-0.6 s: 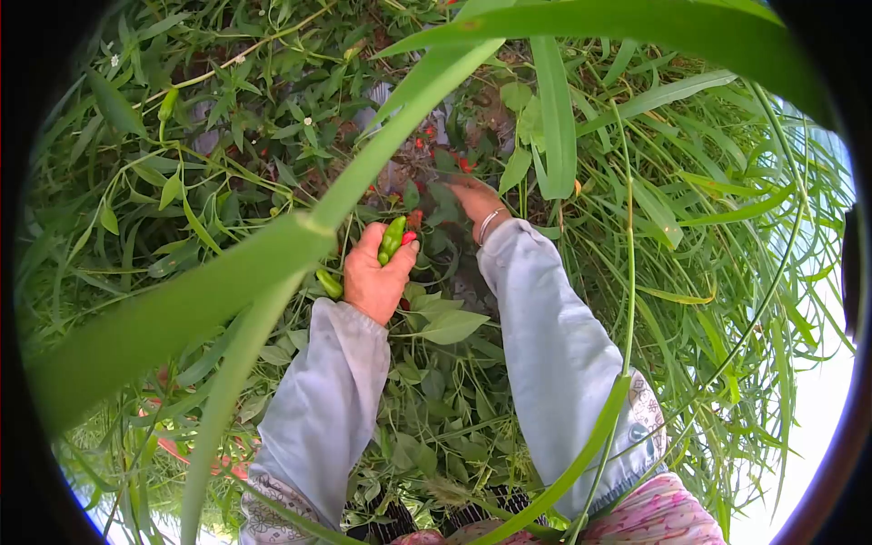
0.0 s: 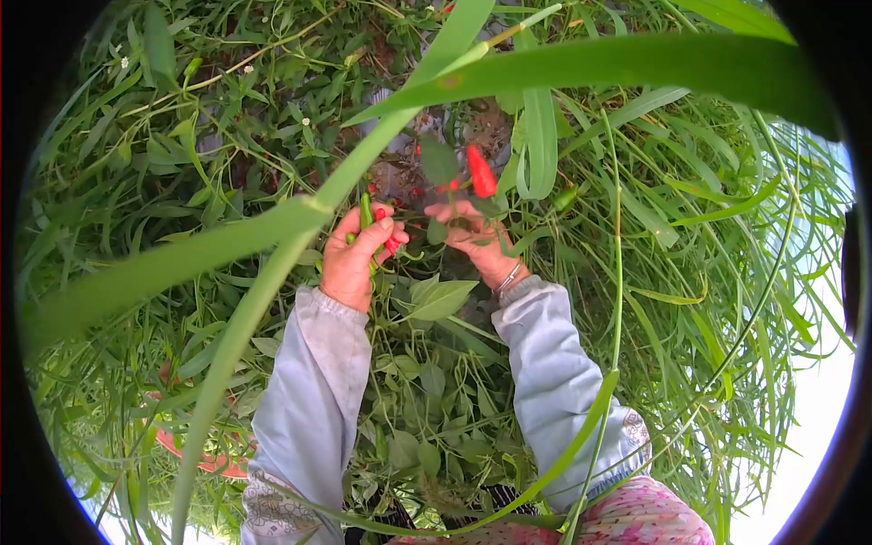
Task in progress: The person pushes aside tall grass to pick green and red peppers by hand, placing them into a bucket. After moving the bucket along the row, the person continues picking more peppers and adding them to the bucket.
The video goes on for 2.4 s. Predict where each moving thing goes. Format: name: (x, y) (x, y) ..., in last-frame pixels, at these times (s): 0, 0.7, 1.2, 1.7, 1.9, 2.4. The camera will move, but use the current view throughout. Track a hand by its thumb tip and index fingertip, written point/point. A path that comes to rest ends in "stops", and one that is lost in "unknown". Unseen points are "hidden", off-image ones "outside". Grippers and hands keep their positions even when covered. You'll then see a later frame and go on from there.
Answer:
handful of green and red peppers: (377, 229) (416, 251) (435, 279) (428, 339) (325, 260) (337, 323)
red pepper: (480, 172) (437, 245) hidden hidden hidden hidden
leafy pepper plant branch: (461, 211) (454, 304) (435, 342) (440, 366) (418, 325) (414, 306)
left hand: (386, 220)/(387, 211) (447, 280)/(446, 239) (445, 311)/(444, 272) (450, 340)/(443, 302) (367, 276)/(355, 234) (363, 335)/(363, 305)
right hand: (440, 234)/(438, 218) (417, 295)/(409, 262) (412, 299)/(404, 276) (411, 293)/(399, 279) (419, 294)/(403, 280) (411, 311)/(405, 278)

